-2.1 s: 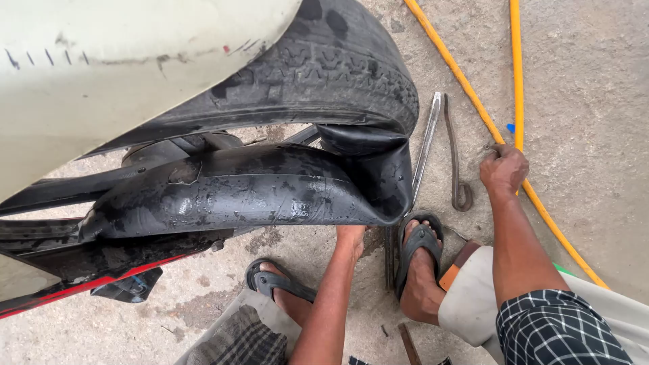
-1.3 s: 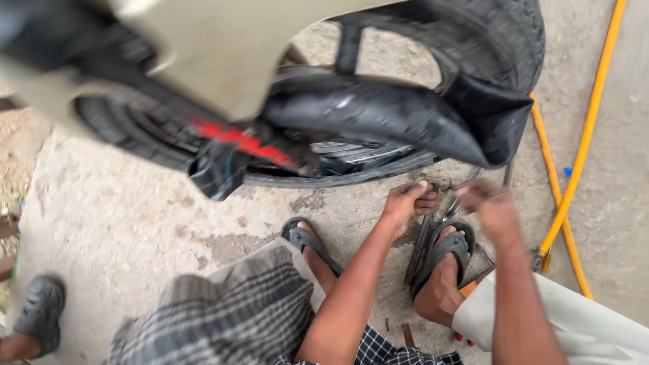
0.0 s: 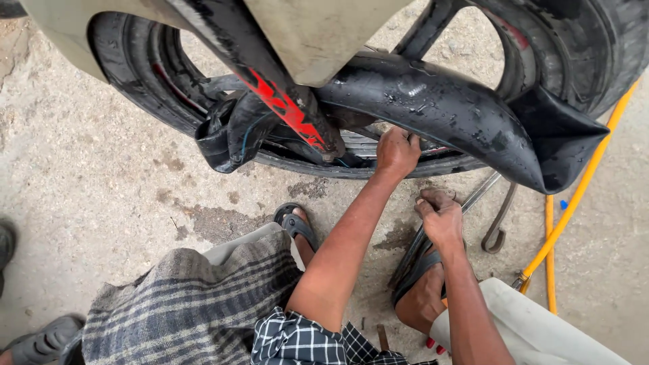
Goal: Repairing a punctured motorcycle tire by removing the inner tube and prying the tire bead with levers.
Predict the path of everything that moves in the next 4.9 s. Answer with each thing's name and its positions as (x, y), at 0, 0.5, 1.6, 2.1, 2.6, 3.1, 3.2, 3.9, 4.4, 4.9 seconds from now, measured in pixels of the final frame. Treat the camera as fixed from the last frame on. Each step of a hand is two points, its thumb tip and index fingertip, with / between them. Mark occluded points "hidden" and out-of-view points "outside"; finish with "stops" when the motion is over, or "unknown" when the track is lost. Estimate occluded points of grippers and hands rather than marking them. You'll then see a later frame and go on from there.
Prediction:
left hand: (418, 133)/(414, 136) (417, 133)/(413, 135) (422, 136)/(415, 124) (423, 138)/(413, 129) (377, 145)/(437, 139) (425, 185)/(431, 169) (428, 188)/(433, 169) (404, 126)/(404, 124) (406, 133)/(410, 124) (426, 122)/(426, 109)
right hand: (421, 202)/(423, 194) (420, 202)/(421, 195) (417, 204)/(419, 196) (421, 205)/(422, 192) (433, 200)/(437, 179) (442, 185)/(439, 178) (441, 185)/(437, 179) (421, 182)/(422, 177) (413, 189)/(415, 184) (426, 190)/(428, 186)

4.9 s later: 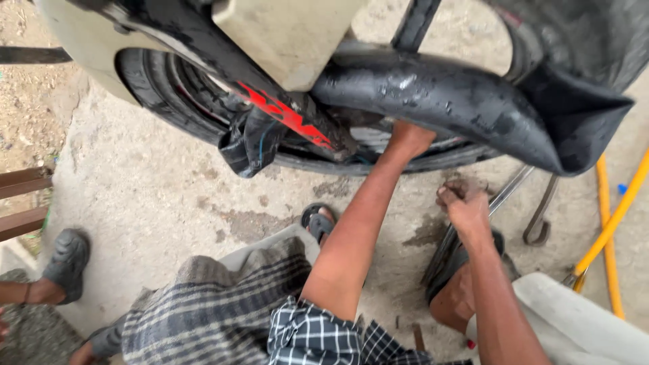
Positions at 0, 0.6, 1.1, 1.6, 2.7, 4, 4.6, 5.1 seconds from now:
left hand: (437, 118)/(436, 104) (435, 121)/(430, 110) (434, 126)/(434, 117) (421, 136)/(429, 124) (452, 129)/(446, 107) (432, 134)/(431, 120) (429, 135)/(429, 120) (425, 134)/(420, 127)
right hand: (442, 188)/(445, 184) (434, 196)/(436, 191) (433, 199)/(435, 197) (436, 201)/(438, 196) (433, 206)/(438, 203) (433, 207)/(436, 203) (431, 193)/(431, 195) (424, 176)/(425, 175)

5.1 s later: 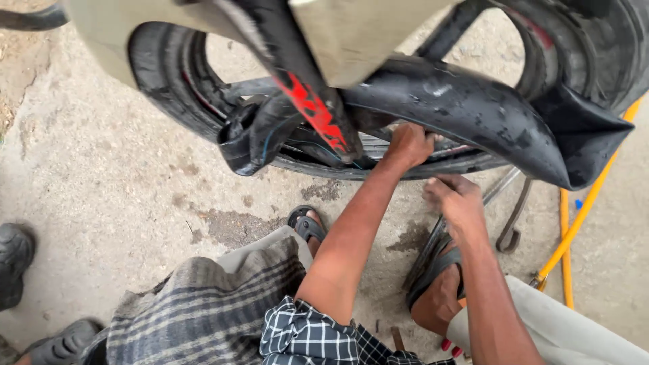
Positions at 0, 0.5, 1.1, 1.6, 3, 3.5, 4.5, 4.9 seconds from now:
black rubber inner tube: (446, 103) (446, 103) (446, 103) (446, 103) (446, 103) (446, 103) (446, 103) (468, 105)
left hand: (432, 135)/(427, 128) (448, 126)/(444, 124) (445, 133)/(442, 133) (442, 130)/(438, 128) (447, 130)/(441, 127) (438, 145)/(447, 127) (457, 132)/(450, 116) (274, 194)/(263, 182)
right hand: (433, 177)/(432, 175) (441, 182)/(441, 182) (461, 172)/(474, 167) (458, 172)/(468, 165) (454, 171)/(463, 163) (456, 172)/(465, 167) (470, 175)/(483, 168) (579, 183)/(617, 174)

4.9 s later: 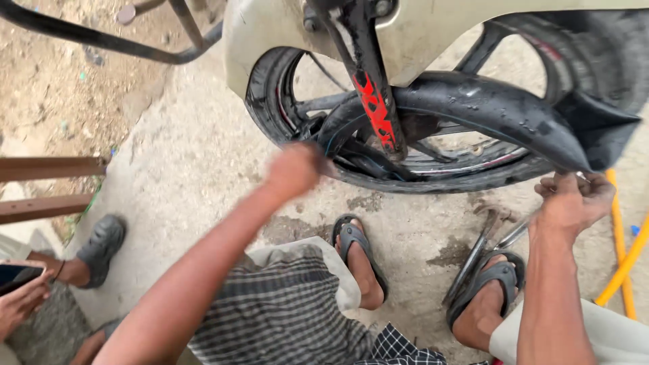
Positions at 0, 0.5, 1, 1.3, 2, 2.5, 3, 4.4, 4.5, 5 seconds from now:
black rubber inner tube: (467, 103) (407, 87) (334, 77) (335, 95) (315, 92) (300, 90) (310, 104) (313, 123) (312, 119) (315, 127)
motorcycle front wheel with tire: (421, 112) (421, 112) (421, 112) (432, 109) (420, 110) (418, 116) (415, 123) (417, 128) stops
left hand: (324, 166)/(316, 159) (257, 129)/(248, 119) (233, 125)/(220, 130) (269, 122)/(256, 105) (256, 137)/(249, 137) (232, 112)/(239, 110) (247, 115)/(223, 113) (393, 193)/(402, 178) (399, 202)/(399, 178) (407, 219)/(399, 181)
right hand: (559, 173)/(586, 166) (517, 164)/(505, 145) (425, 184)/(437, 172) (413, 190)/(416, 177) (507, 184)/(512, 184) (435, 178)/(438, 158) (429, 183)/(439, 170) (428, 204)/(423, 181) (429, 198)/(426, 175) (434, 210)/(438, 196)

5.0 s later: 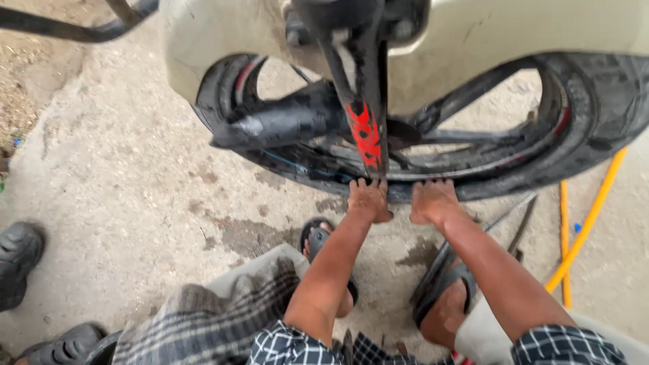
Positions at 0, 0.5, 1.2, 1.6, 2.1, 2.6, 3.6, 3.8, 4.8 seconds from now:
black rubber inner tube: (289, 120) (292, 114) (310, 108) (275, 85) (270, 89) (283, 86) (279, 97) (283, 104) (269, 100)
motorcycle front wheel with tire: (401, 127) (405, 120) (409, 98) (402, 100) (411, 96) (416, 101) (410, 113) (409, 123) (402, 119)
left hand: (390, 218)/(381, 177) (389, 209)/(380, 177) (328, 126)/(293, 81) (257, 136)/(251, 143) (205, 118)/(225, 107) (358, 170)/(360, 158) (370, 171)/(369, 173) (371, 172)/(370, 174) (394, 211)/(389, 184)
right hand: (418, 209)/(420, 192) (439, 209)/(443, 198) (409, 193)/(405, 180) (493, 185)/(494, 181) (405, 181)/(402, 148) (388, 174)/(400, 158) (387, 184)/(394, 177) (385, 185)/(402, 185) (420, 201)/(417, 179)

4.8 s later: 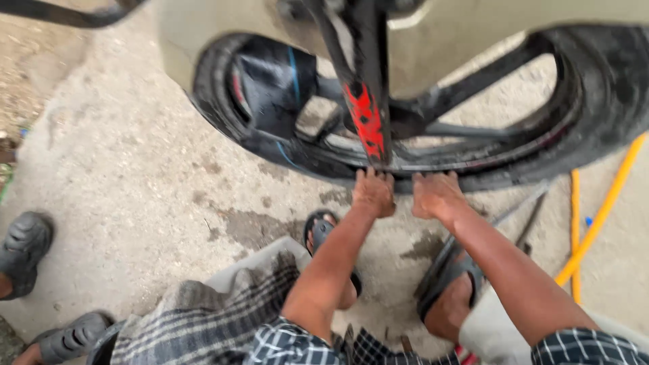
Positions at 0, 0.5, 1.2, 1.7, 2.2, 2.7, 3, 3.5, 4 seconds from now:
black rubber inner tube: (269, 96) (284, 109) (273, 91) (281, 90) (313, 149) (325, 155) (339, 156) (322, 154) (313, 146)
motorcycle front wheel with tire: (404, 117) (414, 117) (406, 99) (417, 98) (394, 100) (413, 101) (413, 105) (408, 116) (411, 115)
left hand: (395, 210)/(390, 183) (391, 197)/(389, 186) (259, 135)/(246, 138) (275, 138)/(257, 121) (337, 158)/(321, 150) (312, 155)/(314, 153) (336, 165)/(337, 180) (384, 169)/(383, 158) (399, 200)/(388, 177)
right hand: (421, 201)/(418, 177) (424, 192)/(426, 182) (408, 193)/(409, 184) (422, 199)/(421, 189) (496, 170)/(507, 167) (425, 171)/(443, 164) (427, 178)/(434, 161) (441, 188)/(419, 172) (436, 200)/(434, 187)

